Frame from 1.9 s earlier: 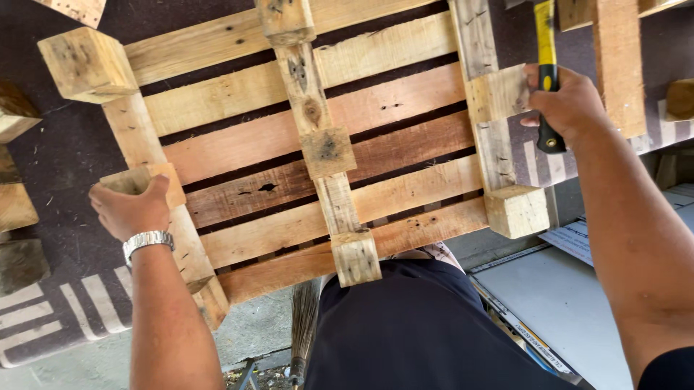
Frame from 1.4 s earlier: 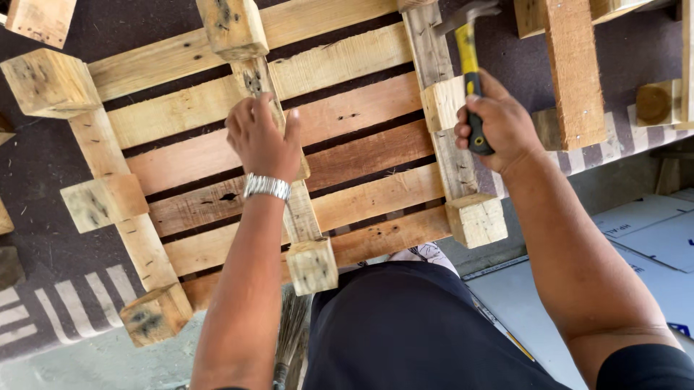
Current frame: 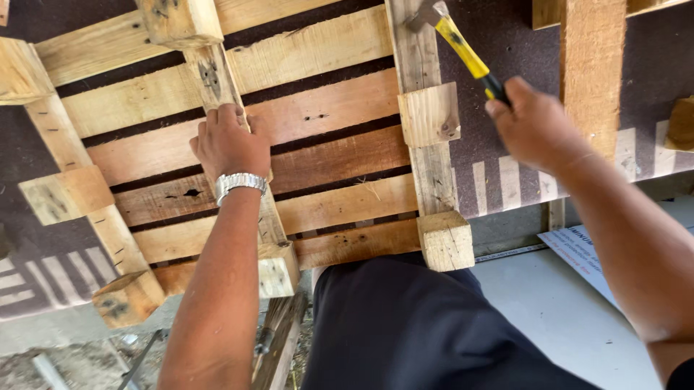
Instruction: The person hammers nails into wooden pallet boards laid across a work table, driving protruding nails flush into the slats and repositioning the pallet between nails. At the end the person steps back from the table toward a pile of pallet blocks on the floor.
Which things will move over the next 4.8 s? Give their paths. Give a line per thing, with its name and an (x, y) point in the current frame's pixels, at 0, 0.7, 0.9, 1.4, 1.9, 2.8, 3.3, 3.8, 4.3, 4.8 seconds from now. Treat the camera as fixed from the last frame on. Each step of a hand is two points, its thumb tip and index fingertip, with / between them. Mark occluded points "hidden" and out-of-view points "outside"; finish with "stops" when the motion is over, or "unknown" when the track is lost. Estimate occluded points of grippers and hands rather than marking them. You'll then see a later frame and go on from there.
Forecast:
claw hammer with yellow and black handle: (468, 56) (516, 33) (479, 39) (501, 2) (516, 6) (505, 53) (504, 89) (551, 78) (503, 95) (504, 96)
left hand: (250, 118)/(240, 116) (252, 119)/(239, 115) (252, 117)/(239, 113) (252, 120)/(244, 117) (253, 120)/(241, 115) (255, 127)/(247, 124) stops
right hand: (492, 107)/(503, 119) (509, 75)/(523, 75) (509, 86)/(529, 86) (545, 39)/(572, 27) (541, 57)/(566, 53) (546, 117)/(556, 124) (535, 137)/(548, 144) (539, 108)/(558, 115) (536, 116)/(557, 115) (552, 115)/(570, 106)

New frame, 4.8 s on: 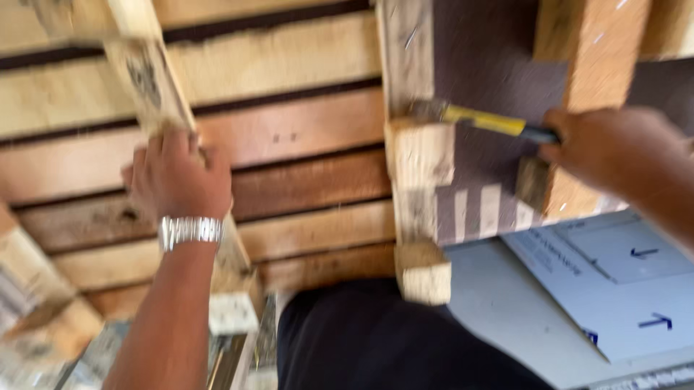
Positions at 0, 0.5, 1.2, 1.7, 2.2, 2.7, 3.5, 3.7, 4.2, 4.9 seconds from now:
claw hammer with yellow and black handle: (493, 122) (514, 224) (456, 236) (501, 201) (471, 201) (479, 188) (498, 242) (477, 225) (474, 229) (446, 236)
left hand: (200, 146)/(194, 143) (206, 143)/(203, 140) (221, 130)/(210, 133) (205, 134)/(197, 141) unknown
right hand: (542, 153)/(559, 144) (498, 275)/(499, 272) (474, 274)/(499, 278) (514, 254)/(532, 253) (485, 231)/(498, 229) (495, 223)/(506, 226) (494, 271)/(487, 262) (493, 259)/(493, 255) (483, 260)/(494, 254) (469, 259)/(466, 261)

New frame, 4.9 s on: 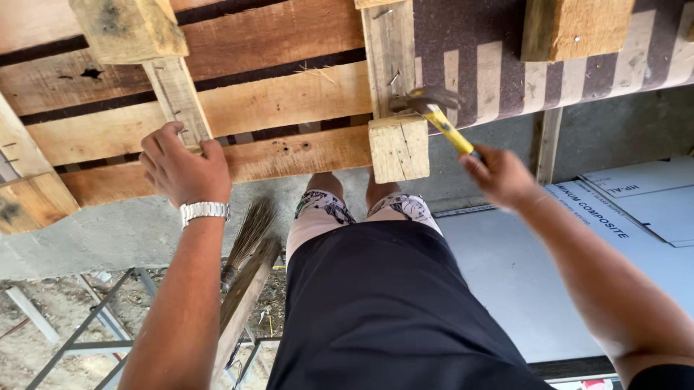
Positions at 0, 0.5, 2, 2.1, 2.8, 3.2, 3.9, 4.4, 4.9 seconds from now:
claw hammer with yellow and black handle: (448, 130) (443, 113) (498, 75) (486, 65) (120, 75) (147, 59) (239, 46) (25, 60) outside
left hand: (203, 143)/(178, 126) (202, 145)/(179, 129) (158, 155)/(149, 141) (145, 153)/(142, 147) (158, 151)/(166, 148) (161, 149)/(161, 143) (167, 152)/(164, 144) (164, 154)/(158, 147) (163, 154)/(157, 147)
right hand: (473, 153)/(472, 163) (464, 147)/(471, 153) (510, 103)/(531, 105) (509, 100)/(528, 99) (163, 102)/(166, 70) (174, 77)/(176, 45) (265, 71)/(279, 42) (80, 130)/(117, 109) (227, 101)/(257, 89)

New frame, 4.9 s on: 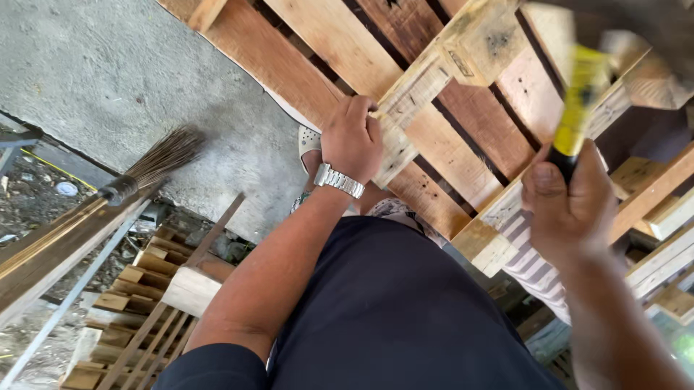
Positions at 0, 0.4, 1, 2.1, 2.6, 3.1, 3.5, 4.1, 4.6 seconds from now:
claw hammer with yellow and black handle: (577, 106) (546, 136) (482, 148) (484, 148) (434, 175) (439, 173) (526, 141) (568, 68) (479, 96)
left hand: (370, 116)/(372, 108) (369, 118)/(375, 109) (367, 119)/(371, 111) (370, 120)/(372, 115) (370, 120)/(371, 117) (364, 121)/(369, 115) (391, 75)/(388, 73) outside/(434, 10) outside/(439, 11)
right hand: (506, 178)/(507, 180) (506, 185)/(505, 189) (496, 198)/(496, 198) (484, 184)/(482, 192) (449, 196)/(455, 199) (439, 197)/(450, 200) (502, 183)/(502, 186) (551, 101)/(547, 106) (500, 119)/(497, 127)

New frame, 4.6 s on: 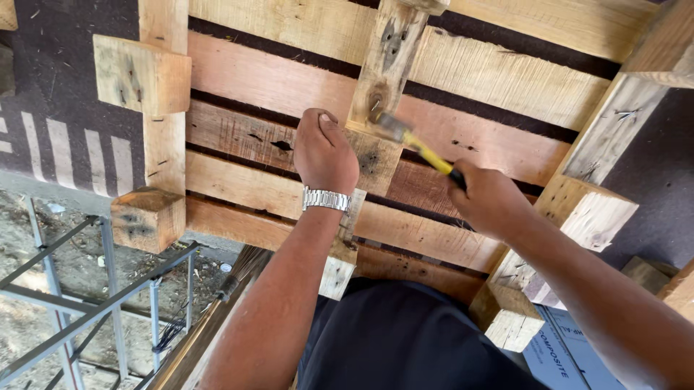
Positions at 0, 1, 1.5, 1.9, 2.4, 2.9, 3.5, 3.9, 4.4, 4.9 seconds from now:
claw hammer with yellow and black handle: (429, 156) (365, 45) (404, 90) (419, 111) (439, 139) (429, 120) (496, 40) (442, 98) (492, 87) (502, 87)
left hand: (324, 113)/(333, 120) (318, 120)/(327, 126) (319, 122)/(330, 129) (319, 124)/(331, 132) (317, 123)/(327, 131) (328, 111)/(333, 123) (345, 101)/(345, 110) stops
right hand: (463, 172)/(467, 178) (427, 127)/(446, 109) (449, 125)/(472, 126) (476, 139)/(494, 138) (474, 169)/(492, 162) (466, 161)/(472, 160) (519, 87)/(535, 85) (482, 131)/(497, 136) (494, 128)/(509, 119) (485, 128)/(500, 124)

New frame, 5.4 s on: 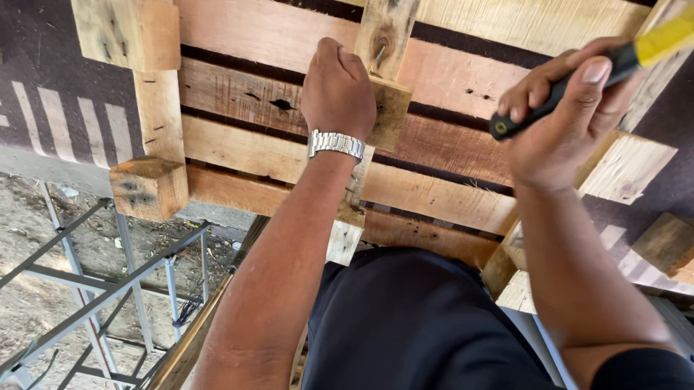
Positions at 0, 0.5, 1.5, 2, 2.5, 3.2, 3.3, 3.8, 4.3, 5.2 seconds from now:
claw hammer with yellow and black handle: (659, 41) (601, 48) (469, 23) (482, 6) outside outside outside outside outside outside
left hand: (344, 51)/(342, 55) (342, 51)/(342, 55) (345, 45)/(345, 48) (286, 36)/(292, 43) unknown
right hand: (559, 71)/(534, 84) (520, 66)/(503, 82) (481, 75)/(495, 78) (489, 70)/(510, 69) outside (240, 43)/(250, 44) (219, 9)/(236, 18) outside outside outside

